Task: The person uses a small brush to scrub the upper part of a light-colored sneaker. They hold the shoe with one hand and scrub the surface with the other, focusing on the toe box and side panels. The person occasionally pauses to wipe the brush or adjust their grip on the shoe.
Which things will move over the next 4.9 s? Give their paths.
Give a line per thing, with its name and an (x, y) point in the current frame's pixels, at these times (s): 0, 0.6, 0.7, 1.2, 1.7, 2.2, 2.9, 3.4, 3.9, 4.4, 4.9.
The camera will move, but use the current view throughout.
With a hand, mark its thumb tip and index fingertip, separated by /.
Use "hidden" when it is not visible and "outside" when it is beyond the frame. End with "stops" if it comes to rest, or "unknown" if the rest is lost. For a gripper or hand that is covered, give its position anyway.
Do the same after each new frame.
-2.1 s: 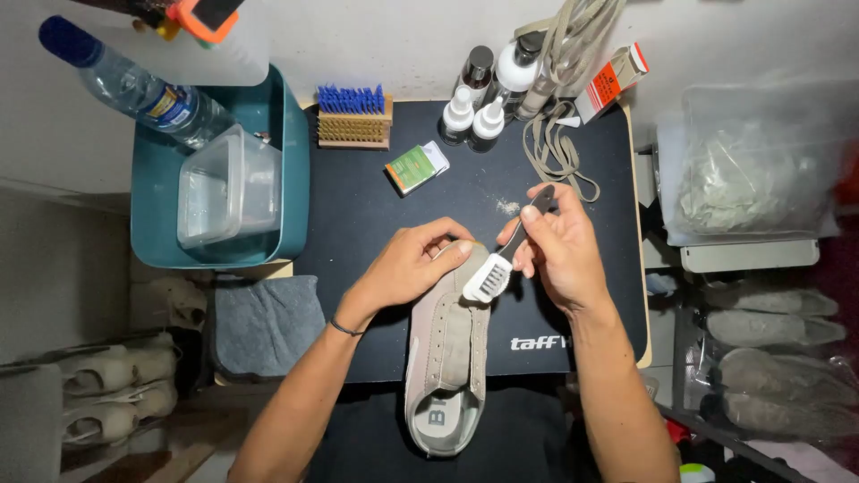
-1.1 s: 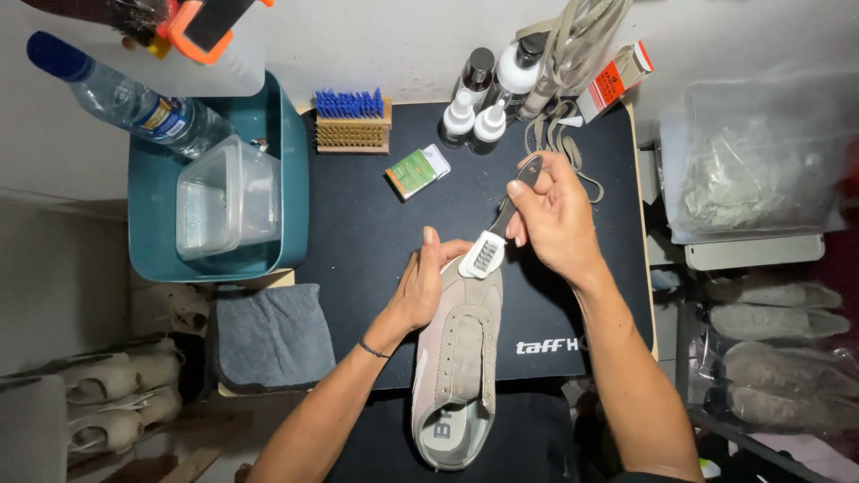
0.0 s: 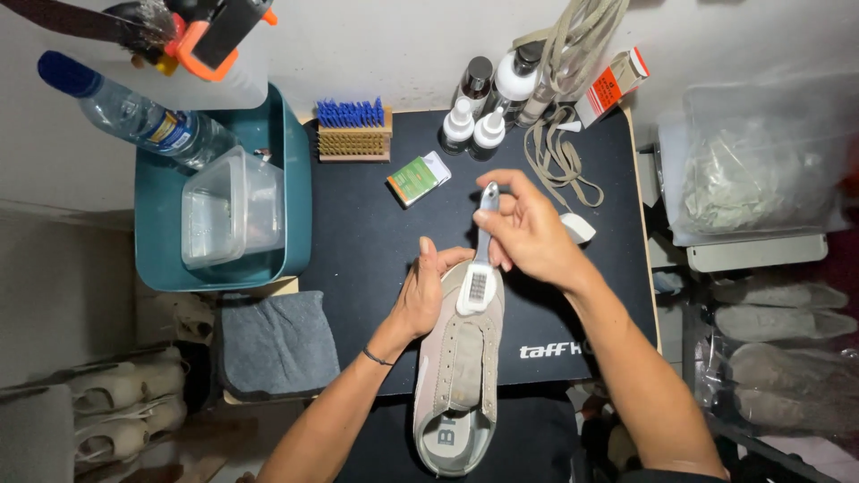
small white brush with gray handle: (482, 259) (489, 219) (481, 256) (479, 261) (511, 224) (494, 231) (486, 211) (494, 244) (482, 282) (484, 234) (481, 226)
left hand: (414, 241)/(477, 265) (414, 234)/(488, 265) (413, 237)/(480, 263) (409, 244)/(471, 267) (412, 239)/(488, 261) (413, 241)/(487, 267) (412, 244)/(496, 269) (405, 243)/(489, 265) (403, 242)/(483, 266) (407, 240)/(490, 264) (407, 242)/(493, 270)
right hand: (483, 218)/(484, 183) (503, 173)/(505, 144) (479, 209)/(475, 176) (476, 222)/(474, 192) (528, 182)/(530, 156) (507, 184)/(510, 156) (496, 168)/(497, 146) (505, 197)/(505, 171) (482, 238)/(481, 205) (490, 194)/(491, 166) (486, 182)/(488, 151)

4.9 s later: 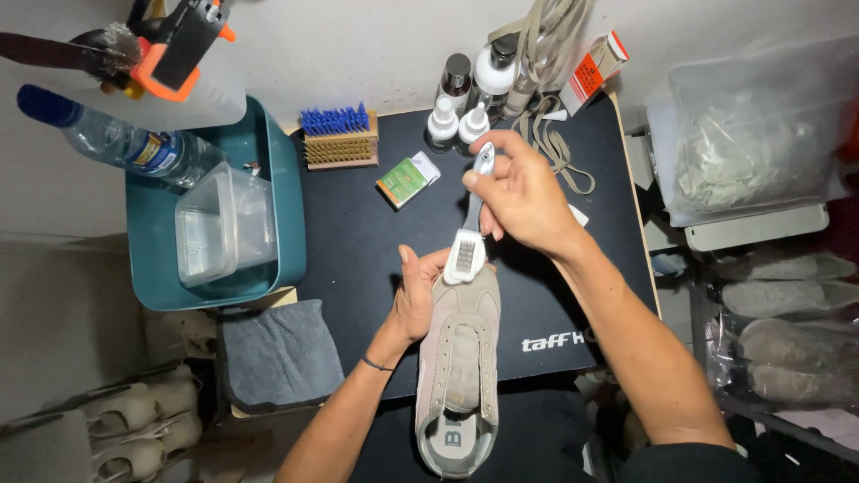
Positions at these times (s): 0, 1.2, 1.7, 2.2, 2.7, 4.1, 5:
small white brush with gray handle: (471, 224) (482, 252) (484, 222) (461, 259) (458, 273) (497, 225) (461, 262)
left hand: (399, 245)/(487, 266) (394, 246)/(475, 261) (400, 244)/(487, 264) (406, 251)/(480, 267) (399, 247)/(485, 260) (401, 250)/(489, 267) (405, 262)/(477, 280)
right hand: (473, 179)/(472, 148) (488, 207)/(487, 181) (501, 176)/(506, 152) (451, 213)/(447, 180) (448, 228)/(440, 199) (519, 180)/(525, 156) (457, 215)/(456, 186)

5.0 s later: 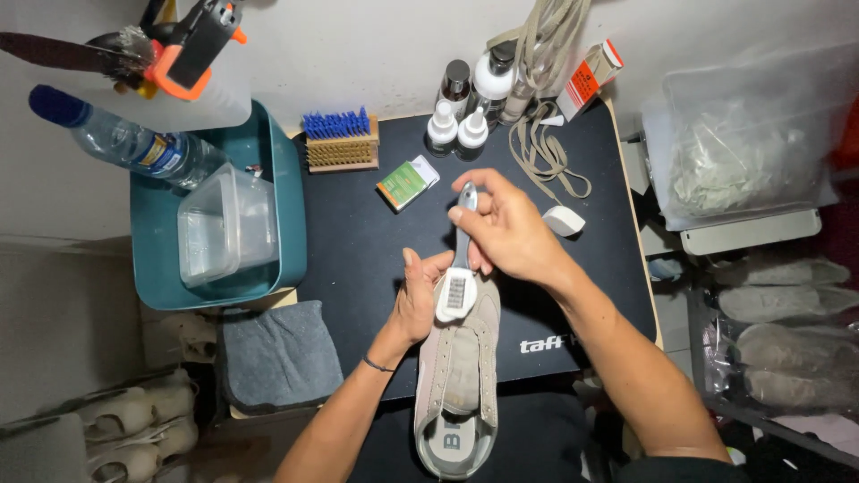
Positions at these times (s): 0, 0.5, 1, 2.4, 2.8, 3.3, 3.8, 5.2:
small white brush with gray handle: (460, 262) (480, 257) (493, 238) (478, 275) (475, 289) (474, 253) (493, 224) (474, 278)
left hand: (405, 262)/(475, 280) (398, 251)/(475, 267) (402, 251)/(480, 269) (409, 250)/(482, 266) (411, 247)/(490, 263) (408, 249)/(479, 264) stops
right hand: (456, 216)/(455, 187) (482, 215)/(484, 187) (505, 193)/(508, 169) (475, 230)/(472, 200) (469, 246)/(460, 215) (476, 208)/(475, 182) (512, 178)/(514, 156) (465, 234)/(460, 206)

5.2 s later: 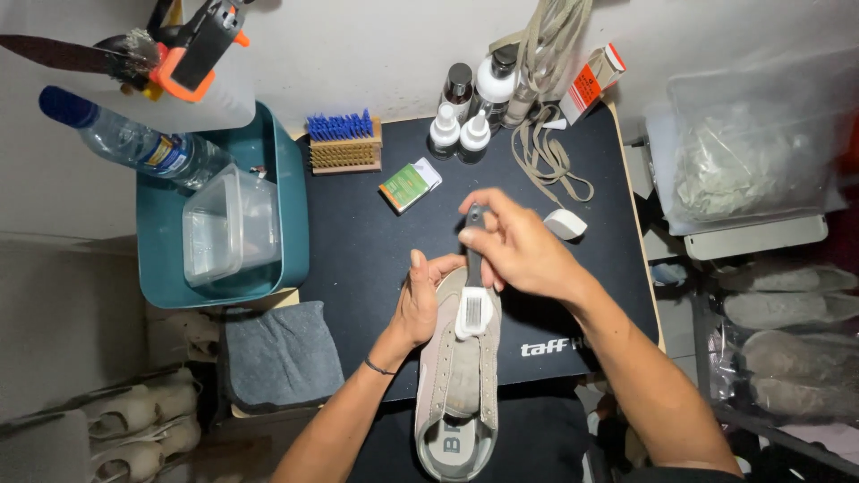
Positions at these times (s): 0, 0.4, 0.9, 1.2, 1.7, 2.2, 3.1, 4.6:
small white brush with gray handle: (474, 280) (466, 270) (475, 221) (471, 256) (499, 222) (491, 264) (526, 218) (500, 265)
left hand: (410, 249)/(484, 268) (414, 256)/(475, 277) (405, 250)/(479, 264) (398, 252)/(471, 270) (414, 246)/(482, 266) (412, 252)/(478, 268) (440, 246)/(479, 257) (447, 247)/(481, 251)
right hand: (466, 236)/(461, 208) (457, 226)/(451, 202) (484, 176)/(485, 153) (470, 210)/(467, 186) (522, 175)/(526, 154) (500, 208)/(502, 188) (567, 171)/(573, 158) (505, 236)/(505, 232)

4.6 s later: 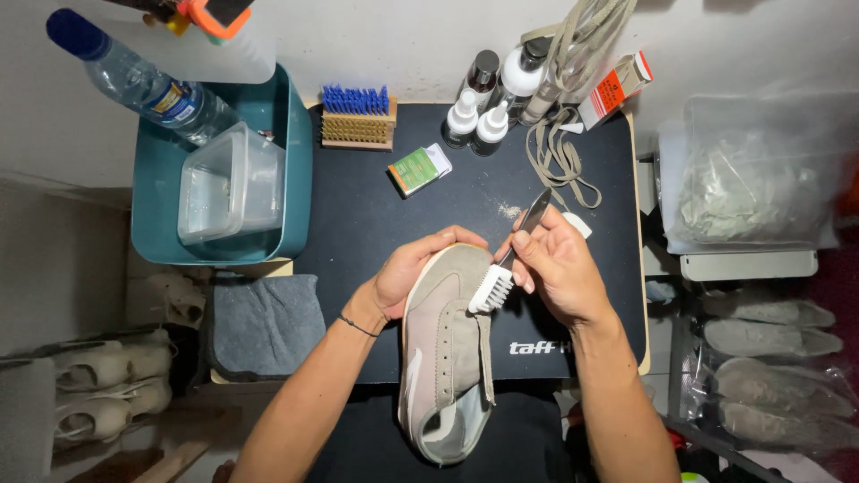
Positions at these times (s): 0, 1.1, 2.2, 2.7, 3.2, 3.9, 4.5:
beige and pink sneaker: (447, 354) (455, 364) (461, 363) (462, 366) (461, 366) (449, 361) (446, 360)
small white brush with gray handle: (506, 260) (522, 208) (523, 215) (521, 243) (497, 271) (511, 294) (482, 318)
left hand: (454, 236)/(487, 245) (474, 246)/(480, 262) (473, 245)/(489, 265) (474, 248)/(493, 264) (478, 252)/(488, 267) (459, 246)/(484, 258) (454, 246)/(483, 257)
right hand: (515, 232)/(515, 228) (531, 180)/(529, 165) (527, 186)/(547, 133) (512, 217)/(524, 151) (480, 252)/(482, 185) (539, 267)/(550, 262) (489, 312)/(493, 303)

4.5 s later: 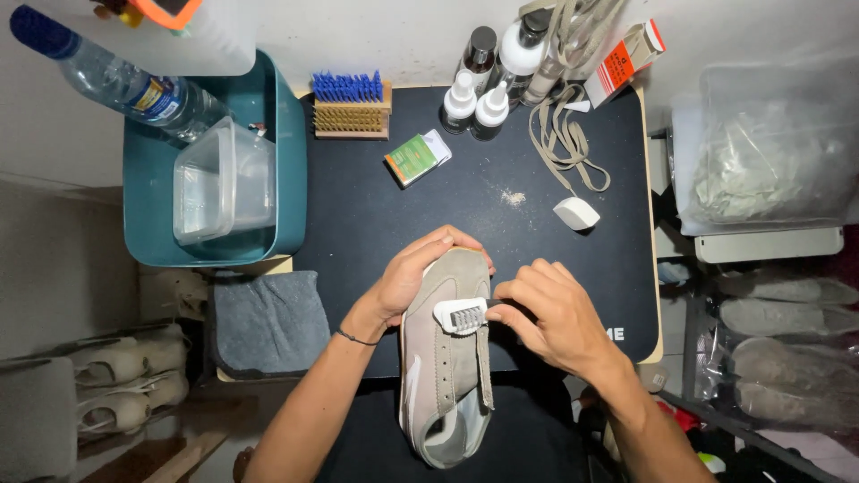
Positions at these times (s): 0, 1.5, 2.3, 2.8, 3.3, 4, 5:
beige and pink sneaker: (447, 357) (452, 362) (454, 364) (456, 369) (457, 369) (456, 373) (452, 366)
small white brush with gray handle: (483, 313) (514, 241) (491, 294) (513, 250) (494, 286) (493, 269) (497, 273)
left hand: (452, 239)/(483, 249) (464, 250)/(482, 264) (462, 248)/(476, 267) (470, 253)/(477, 273) (463, 252)/(483, 269) (425, 223)/(479, 270) (431, 222)/(470, 262)
right hand: (490, 307)/(494, 297) (522, 239)/(535, 238) (492, 287)/(507, 281) (522, 247)/(537, 243) (498, 280)/(511, 274) (502, 265)/(514, 264) (503, 265)/(514, 262)

